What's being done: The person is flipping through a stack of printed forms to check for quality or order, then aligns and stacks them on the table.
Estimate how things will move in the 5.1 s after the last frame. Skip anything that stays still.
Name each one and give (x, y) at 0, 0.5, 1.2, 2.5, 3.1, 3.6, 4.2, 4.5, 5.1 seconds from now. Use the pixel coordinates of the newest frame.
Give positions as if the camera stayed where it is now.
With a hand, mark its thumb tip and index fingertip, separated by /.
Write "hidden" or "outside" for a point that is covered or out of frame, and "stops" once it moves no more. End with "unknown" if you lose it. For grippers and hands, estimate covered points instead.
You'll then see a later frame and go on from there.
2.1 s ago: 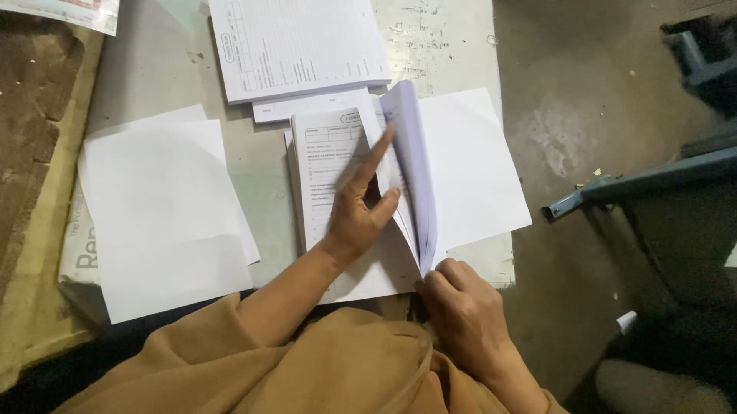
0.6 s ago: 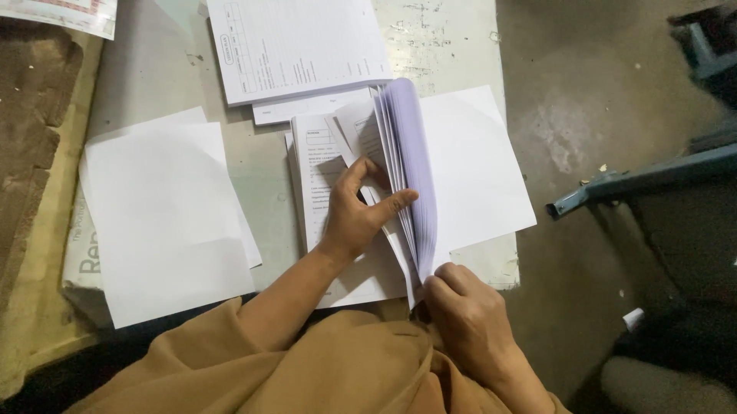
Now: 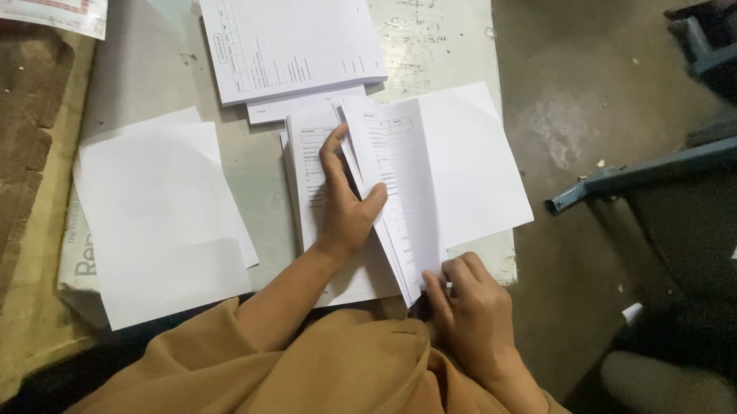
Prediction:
left hand: (378, 186)/(343, 129) (409, 193)/(380, 178) (395, 184)/(372, 162) (403, 186)/(378, 171) (381, 185)/(387, 171) (404, 190)/(377, 178) (394, 184)/(373, 178) (386, 187)/(370, 131) (408, 192)/(370, 138)
right hand: (430, 275)/(445, 285) (432, 294)/(434, 306) (426, 280)/(433, 292) (420, 282)/(435, 303) (426, 273)/(441, 290) (436, 285)/(435, 303) (419, 277)/(437, 300) (427, 276)/(454, 283) (423, 276)/(431, 300)

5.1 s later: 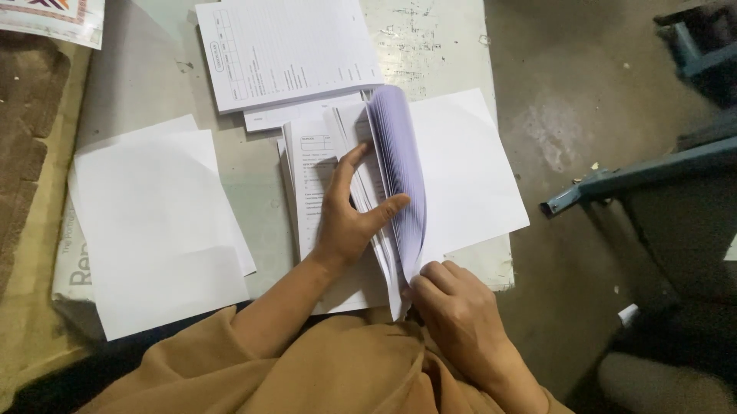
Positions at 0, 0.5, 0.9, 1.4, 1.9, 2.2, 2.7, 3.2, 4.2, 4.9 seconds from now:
left hand: (404, 199)/(366, 145) (398, 194)/(363, 147) (379, 192)/(349, 128) (406, 201)/(371, 150) (399, 196)/(367, 153) (384, 193)/(345, 132) (396, 194)/(369, 151) (399, 196)/(366, 149) (404, 205)/(367, 149) (385, 196)/(350, 132)
right hand: (420, 282)/(428, 306) (415, 281)/(431, 304) (423, 281)/(449, 285) (423, 292)/(429, 308) (422, 288)/(429, 308) (423, 278)/(444, 288) (432, 297)/(429, 307) (419, 290)/(421, 304) (423, 284)/(426, 303) (412, 282)/(436, 288)

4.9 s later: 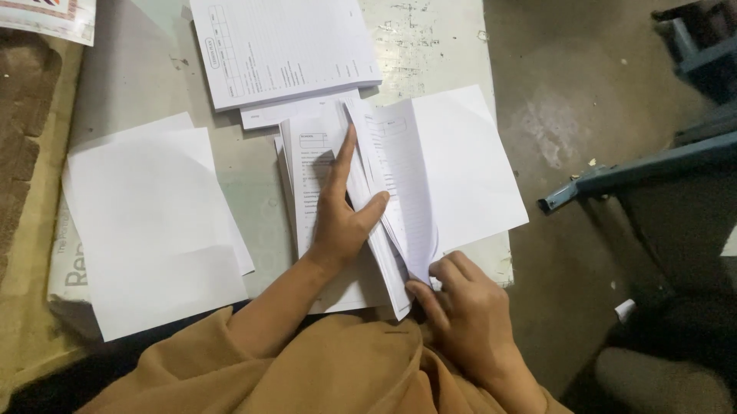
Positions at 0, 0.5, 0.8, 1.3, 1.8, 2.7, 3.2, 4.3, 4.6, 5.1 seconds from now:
left hand: (385, 194)/(349, 130) (402, 201)/(367, 146) (401, 200)/(366, 147) (386, 193)/(357, 138) (399, 194)/(374, 144) (382, 194)/(348, 129) (401, 198)/(368, 144) (377, 195)/(361, 138) (378, 199)/(373, 156) (401, 210)/(363, 156)
right hand: (412, 282)/(436, 287) (430, 292)/(428, 303) (417, 281)/(429, 304) (414, 280)/(432, 290) (427, 285)/(434, 303) (418, 276)/(436, 289) (415, 280)/(429, 300) (433, 272)/(449, 277) (416, 276)/(424, 279) (410, 277)/(414, 287)

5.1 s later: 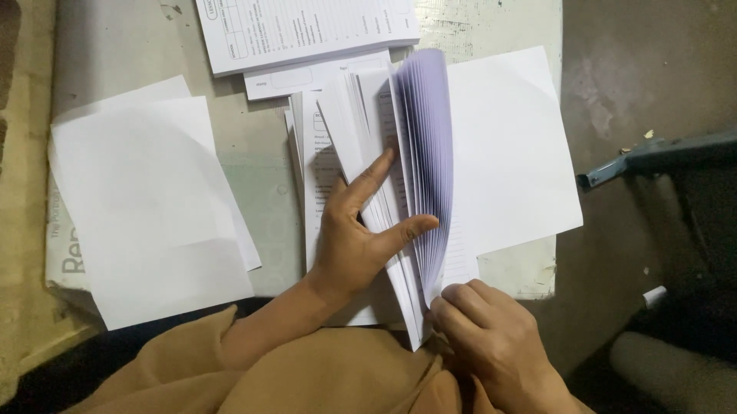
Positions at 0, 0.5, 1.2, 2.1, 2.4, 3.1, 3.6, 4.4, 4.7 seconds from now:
left hand: (431, 228)/(388, 151) (411, 210)/(380, 144) (433, 233)/(393, 145) (404, 209)/(372, 127) (401, 210)/(401, 156) (429, 229)/(392, 154) (413, 218)/(382, 141) (433, 237)/(395, 154) (431, 230)/(397, 153)
right hand: (436, 310)/(439, 322) (446, 305)/(455, 307) (442, 322)/(441, 326) (454, 302)/(474, 303) (438, 307)/(447, 319) (439, 319)/(442, 333) (433, 315)/(442, 325) (426, 340)/(443, 347) (426, 341)/(438, 342)

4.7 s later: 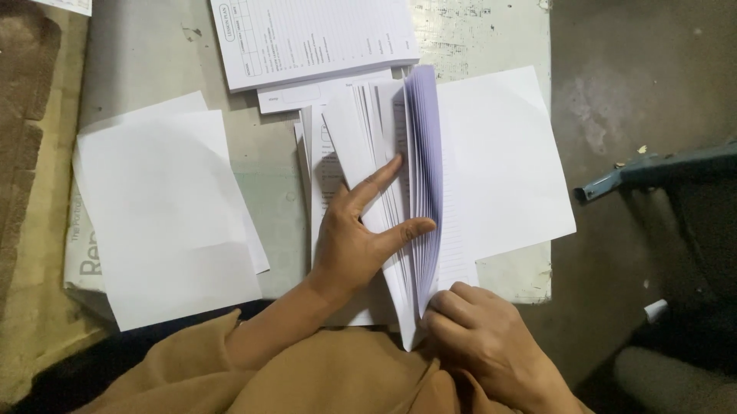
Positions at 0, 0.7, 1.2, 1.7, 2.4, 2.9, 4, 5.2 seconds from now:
stack of printed forms: (401, 207) (403, 207) (404, 212) (398, 222) (396, 225) (397, 225) (391, 222) (397, 219)
left hand: (430, 229)/(398, 160) (418, 218)/(394, 161) (397, 218)/(399, 143) (397, 227)/(425, 199) (409, 207)/(409, 169) (428, 200)/(405, 153) (433, 227)/(386, 138) (442, 225)/(398, 207)
right hand: (426, 336)/(437, 337) (427, 330)/(437, 337) (462, 296)/(481, 288) (462, 296)/(472, 302) (435, 311)/(456, 322) (427, 319)/(443, 334) (429, 323)/(437, 337) (420, 319)/(435, 330)

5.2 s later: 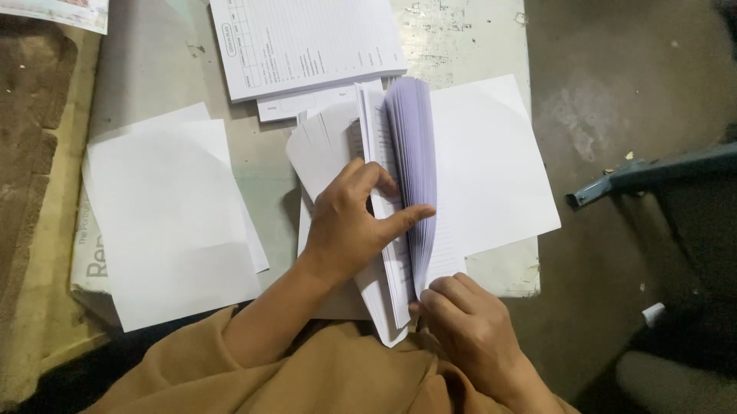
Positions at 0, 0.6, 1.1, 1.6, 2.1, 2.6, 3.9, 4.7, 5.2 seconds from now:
left hand: (430, 212)/(389, 199) (419, 202)/(385, 200) (373, 195)/(364, 199) (418, 204)/(390, 193) (416, 205)/(388, 196) (382, 194)/(371, 199) (413, 203)/(383, 202) (379, 198)/(397, 187) (416, 210)/(389, 196)
right hand: (413, 304)/(427, 312) (413, 302)/(427, 306) (442, 291)/(457, 296) (412, 301)/(425, 310) (411, 303)/(422, 310) (446, 284)/(453, 299) (409, 312)/(422, 308) (418, 300)/(429, 314) (415, 305)/(420, 319)

